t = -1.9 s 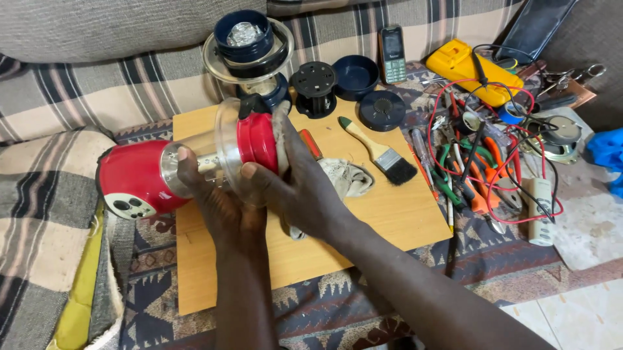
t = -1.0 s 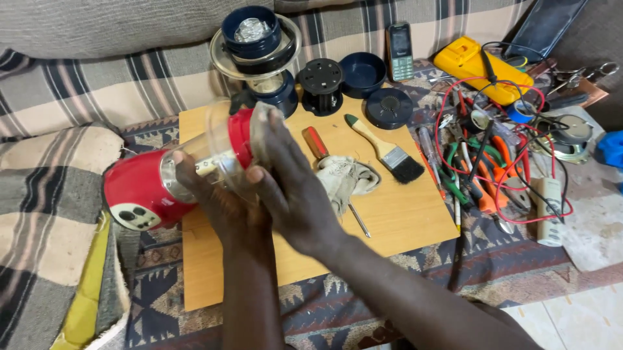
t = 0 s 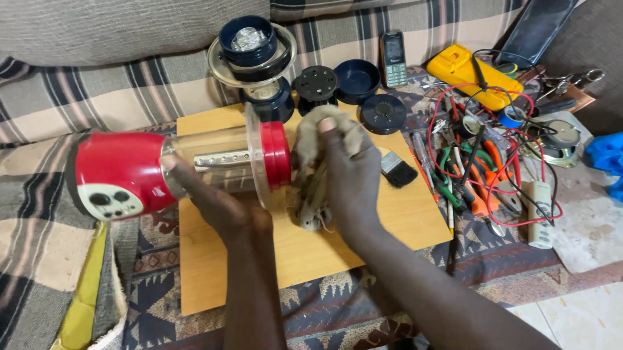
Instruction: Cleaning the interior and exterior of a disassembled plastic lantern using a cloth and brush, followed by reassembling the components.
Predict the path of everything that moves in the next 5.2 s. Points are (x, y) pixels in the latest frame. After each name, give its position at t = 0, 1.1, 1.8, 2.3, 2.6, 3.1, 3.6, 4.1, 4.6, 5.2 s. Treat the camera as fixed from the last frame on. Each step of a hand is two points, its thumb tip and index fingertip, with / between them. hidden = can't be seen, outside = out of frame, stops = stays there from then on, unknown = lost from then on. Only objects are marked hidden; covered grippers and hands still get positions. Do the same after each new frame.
red and clear lantern: (181, 167) (236, 145) (199, 144) (203, 148) (195, 152) (202, 156) (190, 159) (187, 159) (144, 159) (183, 134)
grey wiping cloth: (313, 160) (336, 189) (260, 151) (269, 150) (256, 161) (309, 187) (286, 153) (318, 169) (304, 187) (325, 190)
left hand: (165, 132)/(197, 137) (263, 161)/(169, 124) (219, 143)/(187, 134) (205, 130)/(189, 144) (188, 145)/(190, 138) (199, 157)/(194, 128) (177, 136)/(172, 139) (153, 158)/(160, 133) (166, 144)/(104, 166) (221, 135)/(151, 117)
right hand: (317, 122)/(322, 148) (315, 108)/(299, 118) (255, 188)/(228, 134) (254, 172)/(255, 150) (254, 171)/(255, 145) (271, 154)/(265, 166) (274, 162)/(274, 161) (308, 131)/(278, 135) (300, 179)/(282, 179) (315, 156)/(311, 161)

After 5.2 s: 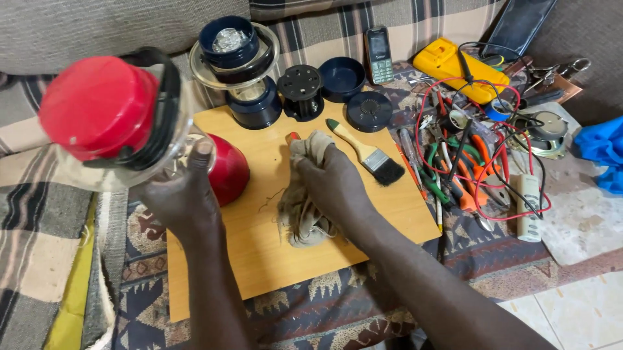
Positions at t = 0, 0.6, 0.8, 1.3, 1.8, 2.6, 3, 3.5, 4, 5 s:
red and clear lantern: (161, 141) (160, 127) (160, 127) (163, 123) (163, 123) (161, 124) (146, 112) (145, 76) stops
navy and clear lantern: (241, 74) (241, 74) (241, 74) (241, 74) (241, 74) (244, 73) (256, 73) (284, 111) (236, 132) (250, 138)
grey wiping cloth: (304, 194) (316, 211) (315, 212) (295, 220) stops
left hand: (200, 140)/(127, 125) (199, 160)/(141, 155) (194, 170)/(150, 172) (288, 154)/(273, 150) (289, 153)/(275, 151) (207, 139)/(171, 162) (204, 148)/(163, 149) (304, 168)/(240, 114) (271, 112)/(220, 88) (209, 109)/(230, 134)
right hand: (300, 158)/(297, 162) (308, 177)/(329, 171) (313, 174)/(333, 169) (312, 140)/(327, 130) (302, 149)/(310, 135) (261, 38)/(280, 61) (300, 67)/(300, 76) (339, 98)/(336, 111) (298, 134)/(321, 117) (307, 144)/(302, 133)

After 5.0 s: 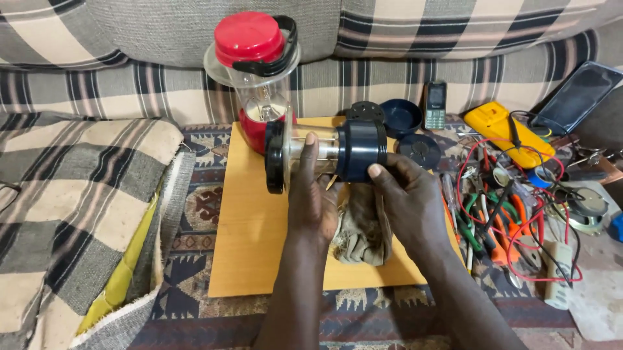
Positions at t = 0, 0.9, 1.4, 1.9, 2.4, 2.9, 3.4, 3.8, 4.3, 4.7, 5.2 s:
navy and clear lantern: (326, 154) (286, 157) (285, 159) (298, 163) (287, 155) (277, 155) (277, 151) (271, 158) (269, 161) stops
left hand: (310, 125)/(300, 146) (245, 151)/(291, 127) (244, 152)/(289, 133) (258, 146)/(305, 132) (250, 138)/(286, 126) (259, 136)/(279, 128) (258, 137)/(274, 131) (245, 141)/(267, 133) (241, 144)/(266, 136) (239, 142)/(263, 137) (240, 147)/(264, 141)
right hand: (370, 169)/(365, 159) (379, 166)/(373, 169) (346, 179)/(362, 158) (351, 163)/(350, 157) (357, 163)/(362, 167) (334, 181)/(336, 186) (324, 196)/(328, 194) (321, 203)/(324, 196) (321, 209)/(324, 200) (325, 205)/(326, 199) (339, 183)/(338, 181)

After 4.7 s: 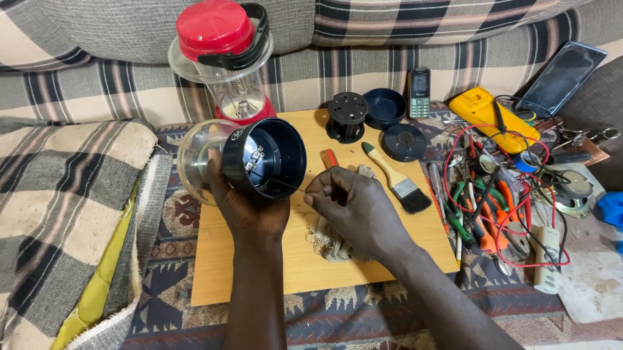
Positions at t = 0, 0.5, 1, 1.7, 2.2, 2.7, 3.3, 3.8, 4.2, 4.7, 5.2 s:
navy and clear lantern: (243, 159) (247, 162) (269, 157) (271, 160) (274, 157) (275, 156) (273, 161) (278, 159) stops
left hand: (212, 142)/(240, 135) (215, 146)/(241, 139) (250, 137)/(279, 135) (239, 139)/(279, 135) (236, 145)/(271, 133) (231, 146)/(270, 133) (233, 148)/(272, 134) (238, 149)/(276, 134) stops
right hand: (309, 202)/(310, 197) (322, 180)/(321, 177) (306, 193)/(309, 178) (301, 191)/(293, 178) (327, 167)/(331, 141) stops

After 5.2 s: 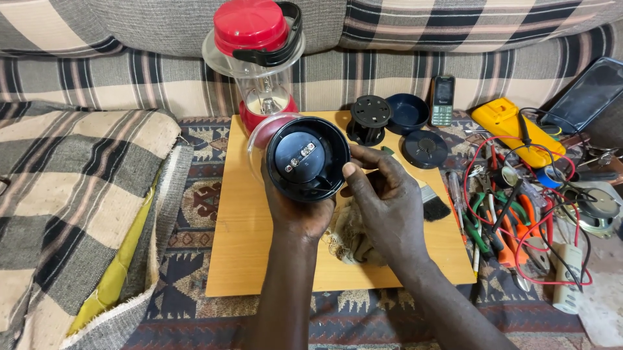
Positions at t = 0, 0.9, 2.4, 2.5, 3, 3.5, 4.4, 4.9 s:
navy and clear lantern: (300, 157) (309, 150) (301, 145) (307, 146) (330, 151) (337, 157) stops
left hand: (260, 143)/(300, 131) (297, 141)/(315, 131) (349, 148)/(306, 122) (347, 152)/(307, 125) (344, 163)/(314, 130) (349, 157)/(318, 131) (344, 158)/(313, 128) (346, 164)/(319, 130)
right hand: (347, 167)/(352, 145) (378, 149)/(375, 138) (363, 156)/(390, 116) (342, 173)/(377, 113) (339, 177)/(369, 126) (347, 168)/(361, 141) stops

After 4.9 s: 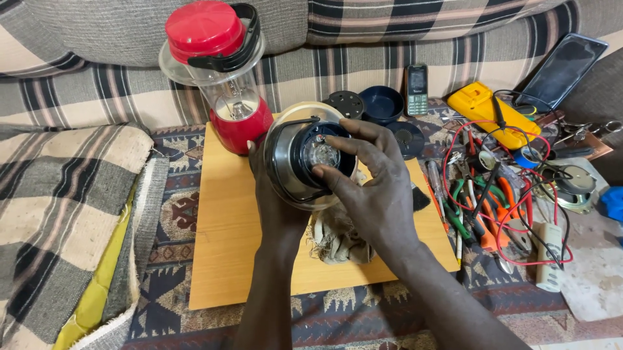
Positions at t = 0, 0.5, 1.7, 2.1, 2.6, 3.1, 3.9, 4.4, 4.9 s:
navy and clear lantern: (308, 158) (307, 159) (305, 156) (298, 154) (300, 148) (310, 153) (286, 147) stops
round navy lantern top cap: (406, 139) (406, 139) (406, 139) (406, 139) (399, 138) (396, 144) (389, 117) stops
left hand: (321, 162)/(290, 131) (316, 162)/(284, 129) (319, 159)/(281, 128) (321, 152)/(295, 127) (317, 148)/(290, 122) (293, 173)/(273, 156) (281, 182)/(260, 166) (282, 186)/(259, 168) (284, 187)/(259, 170)
right hand: (317, 170)/(327, 142) (317, 168)/(329, 145) (318, 165)/(326, 142) (324, 158)/(328, 131) (381, 157)/(398, 135) (381, 155)/(407, 137) (426, 90)/(368, 111) stops

